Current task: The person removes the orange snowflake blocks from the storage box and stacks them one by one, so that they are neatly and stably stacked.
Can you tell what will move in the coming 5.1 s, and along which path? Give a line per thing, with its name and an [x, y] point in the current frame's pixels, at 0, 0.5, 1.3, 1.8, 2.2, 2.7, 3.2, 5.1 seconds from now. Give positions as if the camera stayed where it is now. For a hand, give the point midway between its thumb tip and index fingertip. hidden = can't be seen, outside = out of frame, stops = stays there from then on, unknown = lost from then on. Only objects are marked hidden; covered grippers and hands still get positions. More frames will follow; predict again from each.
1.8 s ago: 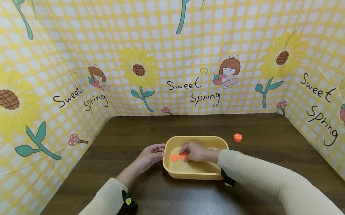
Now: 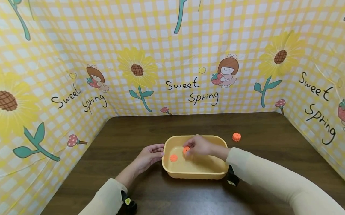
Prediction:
orange snowflake block: [187, 150] [191, 139] [211, 128] [226, 126] [236, 127] [238, 131] [238, 133] [237, 135]
right hand: [180, 150] [185, 138] [203, 128] [218, 126] [228, 127] [231, 131] [231, 132] [229, 134]

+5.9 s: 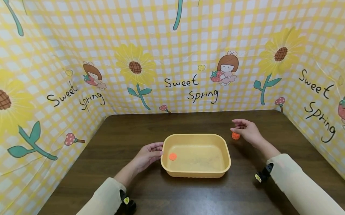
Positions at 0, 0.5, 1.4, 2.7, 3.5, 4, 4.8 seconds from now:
right hand: [225, 125] [207, 124] [175, 141] [167, 158] [167, 158] [167, 159] [169, 152]

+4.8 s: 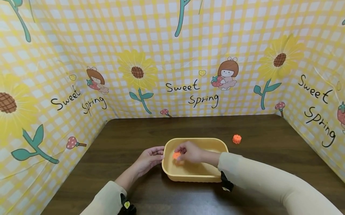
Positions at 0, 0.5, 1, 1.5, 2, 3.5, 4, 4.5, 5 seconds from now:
orange snowflake block: [177, 156] [184, 144] [202, 135] [222, 128] [236, 128] [238, 136] stops
right hand: [170, 156] [179, 145] [196, 135] [215, 129] [229, 128] [232, 135] stops

